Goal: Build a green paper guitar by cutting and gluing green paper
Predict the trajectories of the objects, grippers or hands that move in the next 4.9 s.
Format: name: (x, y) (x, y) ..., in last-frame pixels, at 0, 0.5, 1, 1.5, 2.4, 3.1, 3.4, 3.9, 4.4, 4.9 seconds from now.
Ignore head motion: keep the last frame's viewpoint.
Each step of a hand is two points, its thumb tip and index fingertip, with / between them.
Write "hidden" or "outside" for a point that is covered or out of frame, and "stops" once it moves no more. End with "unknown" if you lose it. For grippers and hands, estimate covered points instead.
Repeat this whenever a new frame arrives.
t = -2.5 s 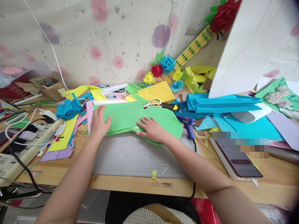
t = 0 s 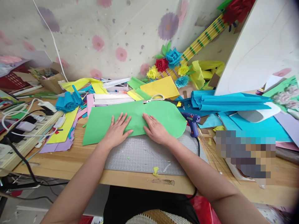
green rectangular paper sheet: (112, 122) (107, 123) (109, 123) (109, 123) (109, 121) (110, 121) (109, 122) (108, 126) (107, 126) (121, 123)
green paper guitar: (164, 118) (162, 117) (162, 118) (162, 118) (159, 124) stops
left hand: (132, 130)/(131, 117) (122, 133)/(122, 120) (128, 135)/(127, 119) (132, 131)/(131, 119) (131, 132)/(130, 119) (131, 132)/(130, 120) (131, 132)/(130, 120) (131, 132)/(130, 120) (131, 132)/(128, 127) (137, 106)/(136, 105)
right hand: (144, 127)/(142, 114) (148, 126)/(145, 111) (149, 125)/(143, 113) (140, 126)/(137, 112) (132, 111)/(134, 95) (136, 111)/(134, 104) (137, 112)/(136, 111) (140, 111)/(134, 113) (135, 113)/(134, 109) (138, 108)/(139, 101)

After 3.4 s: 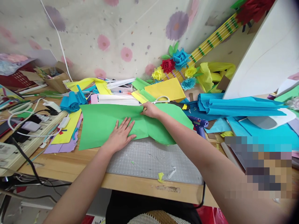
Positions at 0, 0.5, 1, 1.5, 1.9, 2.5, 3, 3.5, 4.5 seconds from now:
green rectangular paper sheet: (113, 124) (112, 127) (111, 128) (126, 126) (131, 128) (132, 129) (133, 129) (134, 127) (135, 102)
left hand: (135, 135)/(134, 122) (135, 135)/(135, 122) (135, 135)/(132, 129) (143, 109)/(141, 107) (148, 114)/(140, 111) (151, 114)/(144, 113) (152, 114)/(145, 115) (129, 118)/(125, 118) (88, 85)/(89, 86)
right hand: (142, 114)/(140, 112) (145, 113)/(139, 115) (140, 115)/(139, 111) (143, 110)/(144, 103) (150, 114)/(153, 108) (151, 114)/(156, 111) (150, 108)/(154, 110) (158, 107)/(161, 110) (162, 105)/(165, 108)

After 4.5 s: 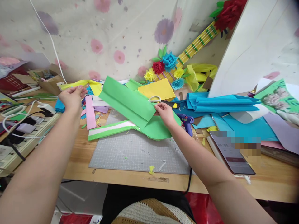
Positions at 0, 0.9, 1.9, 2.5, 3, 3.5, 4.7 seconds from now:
green rectangular paper sheet: (127, 103) (135, 104) (129, 109) (120, 113) (114, 109) (126, 102) (127, 108)
green paper guitar: (155, 128) (155, 128) (142, 130) (144, 129) stops
black and yellow utility knife: (171, 105) (171, 105) (171, 105) (164, 103) (172, 91) (163, 107) (163, 122)
left hand: (82, 87)/(83, 88) (131, 105)/(127, 102) (125, 109)/(122, 104) (117, 115)/(112, 108) (107, 112)/(106, 106) (124, 111)/(118, 104) (138, 120)/(139, 119)
right hand: (152, 104)/(155, 107) (149, 106)/(153, 108) (150, 111)/(150, 107) (160, 105)/(164, 102) (170, 97)/(175, 93) (163, 102)/(158, 106) (165, 130)/(163, 119)

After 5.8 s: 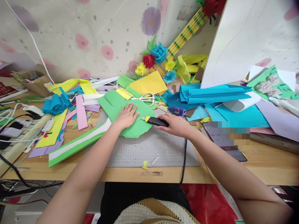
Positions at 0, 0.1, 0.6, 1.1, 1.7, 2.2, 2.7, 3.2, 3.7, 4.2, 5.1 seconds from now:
green rectangular paper sheet: (118, 107) (118, 106) (118, 107) (118, 107) (118, 107) (119, 107) (119, 107) (120, 109) (120, 109) (123, 111) (123, 111)
black and yellow utility knife: (156, 121) (156, 121) (156, 120) (157, 119) (157, 118) (157, 117) (159, 117) (161, 116) (152, 120) (156, 120) (155, 119)
left hand: (139, 112)/(137, 106) (139, 113)/(136, 106) (139, 113)/(137, 106) (139, 113)/(137, 107) (138, 114)/(136, 107) (141, 125)/(137, 119) (138, 120)/(137, 121) (138, 113)/(131, 116) (142, 115)/(136, 118) (132, 110)/(130, 105) (133, 110)/(130, 105)
right hand: (157, 126)/(158, 120) (158, 126)/(158, 119) (158, 125)/(157, 118) (158, 124)/(158, 117) (158, 122)/(158, 115) (158, 122)/(158, 115) (161, 122)/(161, 116) (162, 122)/(161, 114) (154, 125)/(154, 119) (164, 124)/(158, 117) (157, 124)/(161, 119)

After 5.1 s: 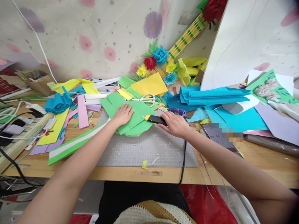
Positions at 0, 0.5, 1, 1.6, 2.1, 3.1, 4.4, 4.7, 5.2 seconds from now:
green rectangular paper sheet: (124, 111) (124, 112) (126, 114) (127, 117) (128, 118) (129, 119) (134, 127) (134, 129) (136, 135)
black and yellow utility knife: (156, 119) (157, 119) (156, 117) (155, 119) (155, 118) (148, 112) (146, 109) (146, 110) (153, 115)
right hand: (157, 124)/(161, 119) (159, 123)/(162, 118) (157, 122)/(161, 116) (156, 124)/(159, 118) (157, 122)/(161, 117) (148, 115)/(152, 112) (146, 113)/(150, 109) (146, 112)/(149, 109) (154, 119)/(156, 114)

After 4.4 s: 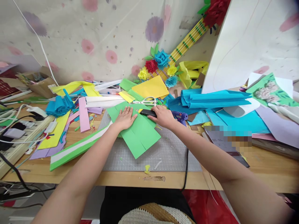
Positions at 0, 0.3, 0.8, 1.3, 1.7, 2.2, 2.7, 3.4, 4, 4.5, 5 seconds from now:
green rectangular paper sheet: (135, 130) (135, 132) (138, 139) (138, 139) (139, 138) (138, 139) (138, 138) (137, 141) (135, 140) (136, 138) (137, 138)
black and yellow utility knife: (148, 113) (148, 113) (155, 118) (149, 114) (145, 110) (155, 106) (158, 104) hidden hidden (160, 117) (160, 117)
green paper strip: hidden hidden hidden hidden hidden hidden hidden (143, 120) (143, 118) (147, 105) (150, 93)
right hand: (148, 116)/(152, 112) (148, 116)/(151, 112) (156, 122)/(158, 117) (148, 117)/(152, 113) (144, 113)/(148, 108) (155, 110)/(159, 106) (159, 109)/(161, 105) (151, 105)/(149, 103) (143, 106)/(143, 105) unknown

